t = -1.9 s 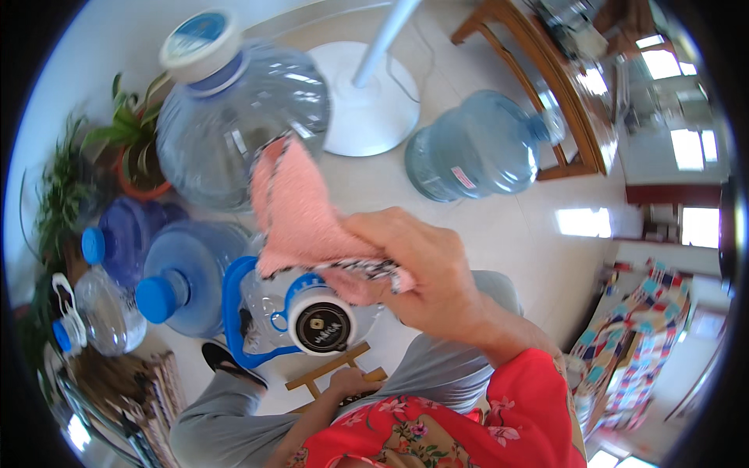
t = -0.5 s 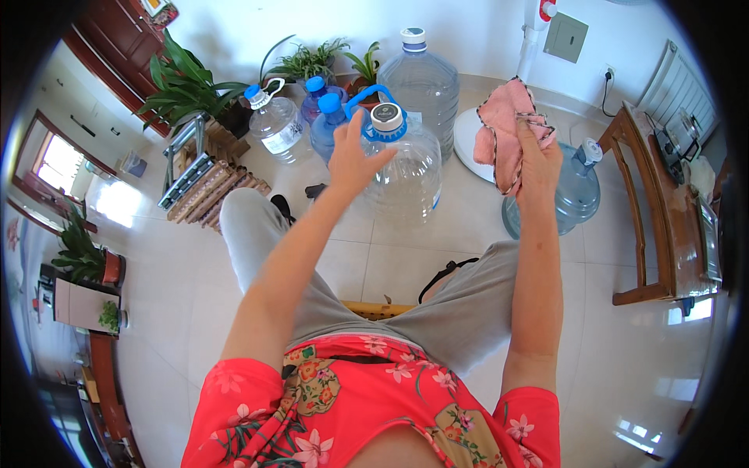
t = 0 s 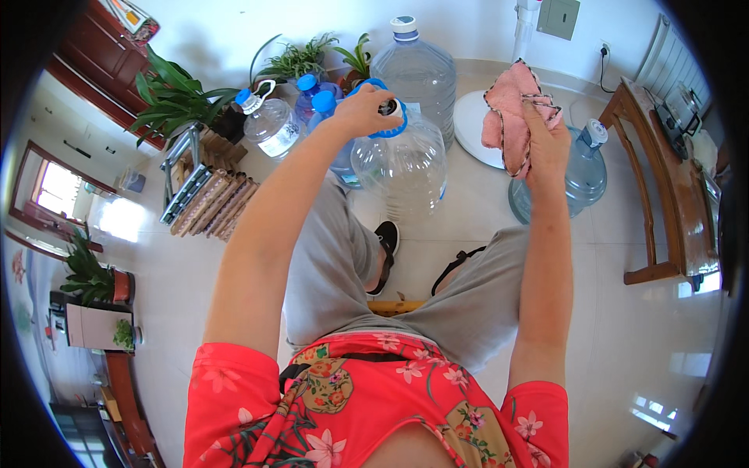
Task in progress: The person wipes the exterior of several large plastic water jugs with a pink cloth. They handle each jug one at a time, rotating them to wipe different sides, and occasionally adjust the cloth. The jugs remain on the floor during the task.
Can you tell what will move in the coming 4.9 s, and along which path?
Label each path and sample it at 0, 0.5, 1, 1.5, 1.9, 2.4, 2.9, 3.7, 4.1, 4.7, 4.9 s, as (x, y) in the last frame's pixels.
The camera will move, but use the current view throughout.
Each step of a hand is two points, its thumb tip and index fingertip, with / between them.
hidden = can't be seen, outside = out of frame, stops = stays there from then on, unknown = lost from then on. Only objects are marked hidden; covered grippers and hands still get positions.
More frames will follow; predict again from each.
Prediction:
pink cloth: (513, 115) (552, 134) (550, 140) (517, 133) (505, 124) (519, 124) (561, 148) (566, 141) (569, 155) (575, 157) (541, 166)
clear jug with blue handle: (399, 164) (396, 156) (396, 156) (396, 156) (396, 156) (401, 155) (370, 170) (272, 184) (282, 174) (284, 176) (276, 173)
small container of dark and white rags: (318, 193) (318, 193) (326, 195) (277, 238) (270, 238) stops
left hand: (401, 125)/(391, 96) (307, 195)/(291, 193) (345, 226)/(338, 205) (289, 256)/(276, 243) (323, 196)/(305, 181) (405, 127)/(399, 101) (349, 142)/(333, 117) (250, 144)/(234, 133) (257, 132)/(243, 121) (256, 134)/(243, 124) (339, 178)/(344, 168)
right hand: (530, 101)/(527, 99) (567, 130)/(569, 125) (560, 135)/(564, 129) (527, 134)/(531, 120) (514, 123)/(524, 111) (531, 124)/(543, 116) (572, 143)/(575, 141) (578, 138)/(579, 133) (580, 153)/(582, 150) (584, 160)/(591, 153) (553, 173)/(560, 147)

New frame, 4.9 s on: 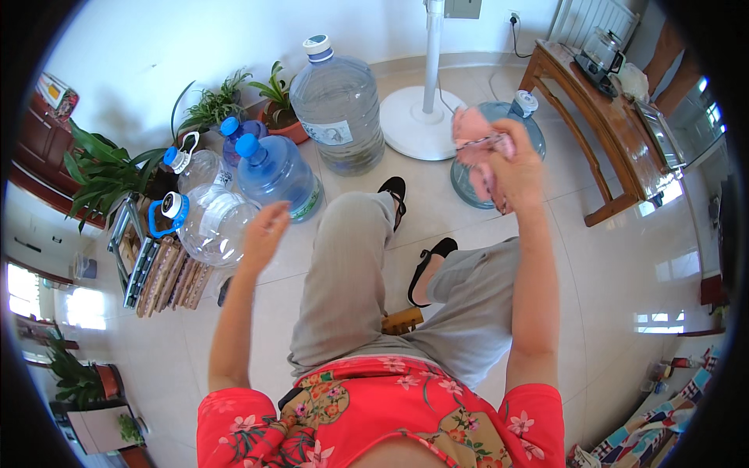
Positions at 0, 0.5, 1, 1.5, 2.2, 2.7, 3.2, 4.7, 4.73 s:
pink cloth: (480, 150) (427, 262) (414, 260) (417, 296) (426, 305) (425, 315) (445, 264) (551, 370) (551, 372)
left hand: (285, 217)/(286, 206) (322, 238)/(318, 228) (329, 223)/(328, 226) (312, 282)/(307, 284) (314, 277)/(323, 275) (311, 302)/(308, 304) (344, 315)/(339, 304) (524, 329)/(522, 307) (524, 331)/(521, 310)
right hand: (494, 154)/(495, 127) (393, 258)/(414, 253) (384, 246)/(395, 248) (382, 285)/(392, 284) (391, 302)/(401, 289) (400, 308)/(410, 307) (424, 252)/(420, 248) (560, 343)/(560, 344) (560, 345)/(561, 348)

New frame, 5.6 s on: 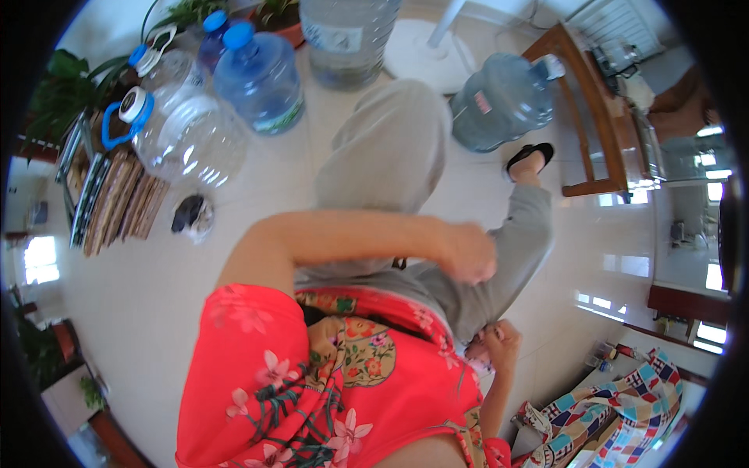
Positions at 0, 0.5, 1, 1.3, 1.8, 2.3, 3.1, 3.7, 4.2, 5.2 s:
pink cloth: (481, 351) (520, 310) (531, 294) (538, 281) (548, 272) (546, 257) (541, 252) (611, 164) (594, 89) (543, 102)
left hand: (470, 277)/(465, 273) (294, 283)/(290, 257) (314, 279)/(287, 235) (326, 267)/(308, 224) (297, 267)/(297, 248) (312, 298)/(286, 253) (336, 286)/(294, 218) (434, 130)/(441, 88) (444, 147)/(449, 130) (464, 139)/(478, 117)
right hand: (489, 329)/(491, 334) (533, 283)/(533, 286) (547, 268)/(546, 271) (557, 258)/(556, 260) (571, 253)/(569, 252) (575, 238)/(571, 237) (580, 242)/(576, 240) (632, 171)/(635, 162) (602, 85)/(605, 77) (524, 119)/(534, 100)

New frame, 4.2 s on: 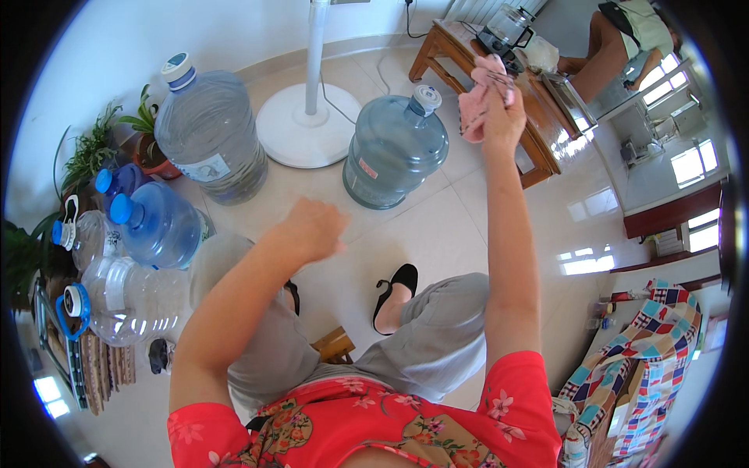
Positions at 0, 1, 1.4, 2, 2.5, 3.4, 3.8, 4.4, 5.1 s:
pink cloth: (482, 99) (431, 137) (365, 106) (382, 128) (387, 144) (432, 125) (424, 130) (379, 200) (430, 153)
teal water jug with white cap: (394, 149) (394, 149) (394, 149) (394, 149) (394, 149) (390, 146) (389, 148) (401, 165) (390, 176)
left hand: (337, 247)/(338, 225) (350, 237)/(357, 205) (355, 251)/(362, 218) (347, 245)/(353, 212) (351, 215)/(359, 172) (412, 131)/(401, 95) (428, 129)/(416, 100) (421, 152)/(420, 127) (428, 158)/(417, 129)
right hand: (489, 91)/(491, 78) (417, 165)/(421, 140) (366, 125)/(365, 114) (393, 158)/(383, 141) (387, 174)/(380, 153) (429, 148)/(439, 122) (417, 129)/(417, 104) (387, 199)/(380, 190) (420, 164)/(420, 145)

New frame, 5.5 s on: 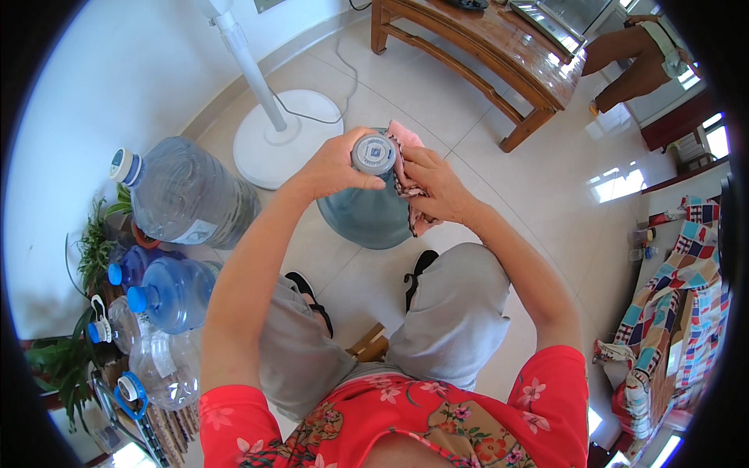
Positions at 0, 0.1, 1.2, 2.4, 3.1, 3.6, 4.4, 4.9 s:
pink cloth: (407, 170) (409, 170) (431, 200) (397, 252) (431, 222) (368, 242) (348, 258) (321, 250)
teal water jug with white cap: (369, 193) (371, 195) (379, 192) (382, 193) (373, 199) (367, 196) (349, 210) (349, 210)
left hand: (381, 187)/(381, 144) (385, 194)/(388, 146) (392, 176)/(378, 139) (396, 179)/(383, 142) (403, 176)/(388, 138) (403, 177)/(381, 139) (323, 206)/(318, 224) (304, 237)/(315, 215)
right hand: (412, 196)/(400, 176) (414, 192)/(399, 172) (445, 175)/(437, 172) (413, 227)/(398, 231) (446, 199)/(430, 205) (390, 237)/(388, 242) (364, 249)/(349, 231) (351, 230)/(338, 220)

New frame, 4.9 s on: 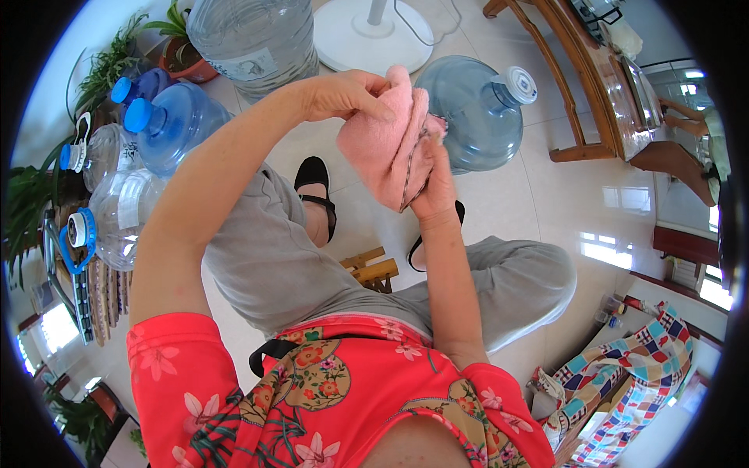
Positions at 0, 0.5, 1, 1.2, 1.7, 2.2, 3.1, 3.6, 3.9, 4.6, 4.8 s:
pink cloth: (392, 140) (356, 74) (424, 107) (445, 101) (439, 55) (437, 65) (400, 142) (443, 57) (424, 78) (381, 129) (422, 67)
teal water jug with white cap: (468, 113) (468, 113) (473, 116) (480, 116) (471, 110) (470, 108) (461, 104) (456, 99) (455, 100) (459, 103) (451, 101)
left hand: (397, 115)/(403, 105) (373, 52)/(371, 49) (443, 112)/(436, 101) (460, 143)/(467, 126) (491, 77)/(489, 79) (438, 68)/(435, 61) (424, 152)/(420, 145) (439, 47)/(459, 66) (426, 67)/(438, 88) (395, 114)/(402, 108) (412, 60)/(421, 66)
right hand: (434, 136)/(417, 123) (442, 151)/(432, 141) (509, 67)/(500, 64) (504, 65)/(497, 61) (506, 67)/(497, 62) (507, 65)/(498, 64) (510, 66)/(499, 62) (515, 68)/(502, 62) stops

